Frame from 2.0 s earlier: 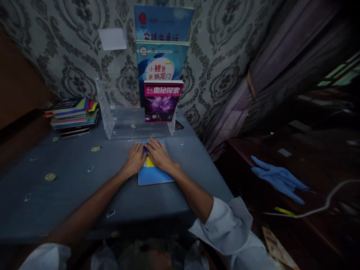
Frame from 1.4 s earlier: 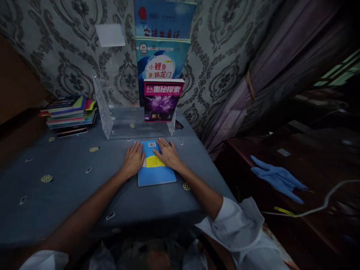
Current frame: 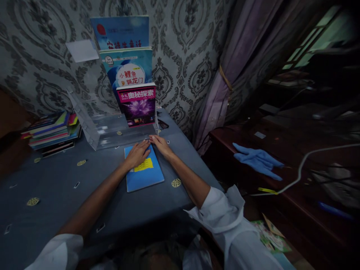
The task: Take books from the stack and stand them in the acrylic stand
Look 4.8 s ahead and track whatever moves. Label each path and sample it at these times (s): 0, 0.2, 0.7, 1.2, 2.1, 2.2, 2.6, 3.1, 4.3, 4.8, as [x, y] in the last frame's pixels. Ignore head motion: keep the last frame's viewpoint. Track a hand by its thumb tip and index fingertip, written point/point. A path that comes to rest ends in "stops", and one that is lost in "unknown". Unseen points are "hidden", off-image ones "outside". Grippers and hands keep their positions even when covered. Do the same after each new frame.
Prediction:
left hand: [149, 150]/[151, 143] [149, 150]/[151, 143] [150, 153]/[154, 148] [152, 165]/[159, 160] [157, 189]/[166, 181] [154, 185]/[162, 176] [125, 160]/[128, 151] [120, 191]/[130, 180] [160, 196]/[167, 182] [144, 179]/[148, 162]
right hand: [150, 135]/[147, 135] [150, 135]/[147, 137] [150, 135]/[146, 138] [151, 135]/[147, 138] [149, 141]/[146, 143] [148, 144]/[145, 143] [145, 151]/[143, 145] stops

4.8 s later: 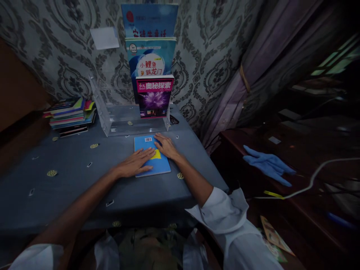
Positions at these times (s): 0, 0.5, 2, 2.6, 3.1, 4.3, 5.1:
small blue book with a yellow heart on the cover: [151, 155] [151, 155] [151, 153] [149, 157] [150, 157] [148, 148] [148, 148]
left hand: [152, 167]/[157, 152] [147, 146]/[147, 137] [126, 151]/[140, 149] [133, 155]/[133, 152] [140, 152]/[140, 144] [159, 147]/[160, 138] [161, 162]/[166, 154]
right hand: [154, 142]/[152, 137] [155, 143]/[152, 137] [166, 157]/[164, 159] [161, 152]/[160, 148] [160, 146]/[154, 142] [163, 141]/[157, 133] [163, 140]/[157, 135]

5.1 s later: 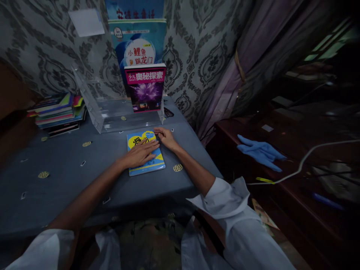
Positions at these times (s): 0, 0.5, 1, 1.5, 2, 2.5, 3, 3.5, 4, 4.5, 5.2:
left hand: [156, 156]/[162, 148] [157, 172]/[164, 162] [155, 160]/[161, 152] [147, 149]/[152, 144] [144, 138]/[147, 130] [149, 136]/[153, 130] [152, 153]/[161, 151] [160, 167]/[164, 154] [155, 176]/[152, 155] [138, 174]/[138, 158] [139, 160]/[136, 148]
right hand: [158, 134]/[152, 129] [158, 135]/[151, 131] [158, 135]/[151, 131] [158, 137]/[151, 134] [158, 134]/[152, 127] [158, 132]/[154, 122] [156, 133]/[150, 127] [155, 134]/[151, 129] [155, 134]/[151, 130] [124, 176]/[123, 155] [145, 173]/[142, 156]

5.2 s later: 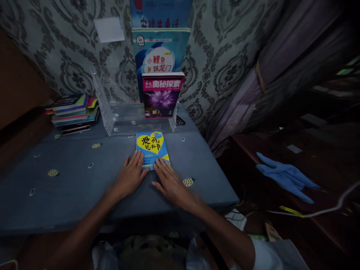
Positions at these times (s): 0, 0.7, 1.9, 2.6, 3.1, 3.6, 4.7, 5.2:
small blue book with a yellow heart on the cover: [152, 150] [152, 150] [152, 150] [152, 150] [152, 150] [152, 152] [148, 135] [153, 168]
left hand: [146, 168]/[144, 155] [144, 145]/[142, 137] [147, 144]/[147, 136] [165, 151]/[169, 141] [167, 169]/[173, 160] unknown
right hand: [151, 183]/[150, 165] [149, 162]/[145, 150] [159, 135]/[158, 130] [163, 131]/[160, 127] [160, 137]/[158, 131] [163, 145]/[161, 138] [162, 141]/[161, 136] [170, 173]/[162, 167]

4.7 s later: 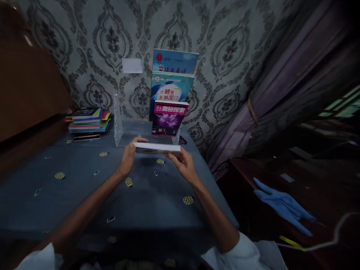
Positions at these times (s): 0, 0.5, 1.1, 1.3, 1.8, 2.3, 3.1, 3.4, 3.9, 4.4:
small blue book with a yellow heart on the cover: [157, 149] [156, 181] [153, 182] [154, 181] [154, 181] [154, 181] [154, 181] [154, 182] [153, 201] [152, 187]
left hand: [134, 142]/[146, 145] [143, 211]/[152, 188] [142, 185]/[146, 171] [145, 174]/[145, 162] [146, 171]/[147, 160] [167, 203]/[173, 185] [156, 212]/[155, 186] [153, 207]/[150, 182] [138, 226]/[149, 203] [139, 190]/[143, 173]
right hand: [168, 155]/[166, 151] [171, 188]/[164, 181] [154, 181]/[146, 174] [147, 173]/[142, 164] [162, 164]/[158, 157] [162, 163]/[158, 157] [161, 187]/[156, 174] [163, 215]/[160, 189] [169, 232]/[159, 215] [170, 191]/[165, 181]

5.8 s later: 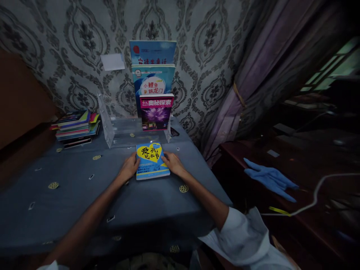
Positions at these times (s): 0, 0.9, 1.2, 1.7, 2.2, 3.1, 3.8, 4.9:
left hand: [139, 158]/[139, 153] [139, 153]/[139, 149] [140, 152]/[140, 148] [140, 151]/[140, 147] [139, 151]/[141, 146] [161, 158]/[164, 151] [158, 178]/[170, 176] [143, 157]/[142, 151]
right hand: [160, 156]/[159, 155] [159, 156]/[160, 153] [145, 154]/[141, 149] [157, 149]/[153, 144] [160, 146]/[154, 143] [160, 144]/[155, 141] [157, 149]/[153, 144] [158, 158]/[155, 151]

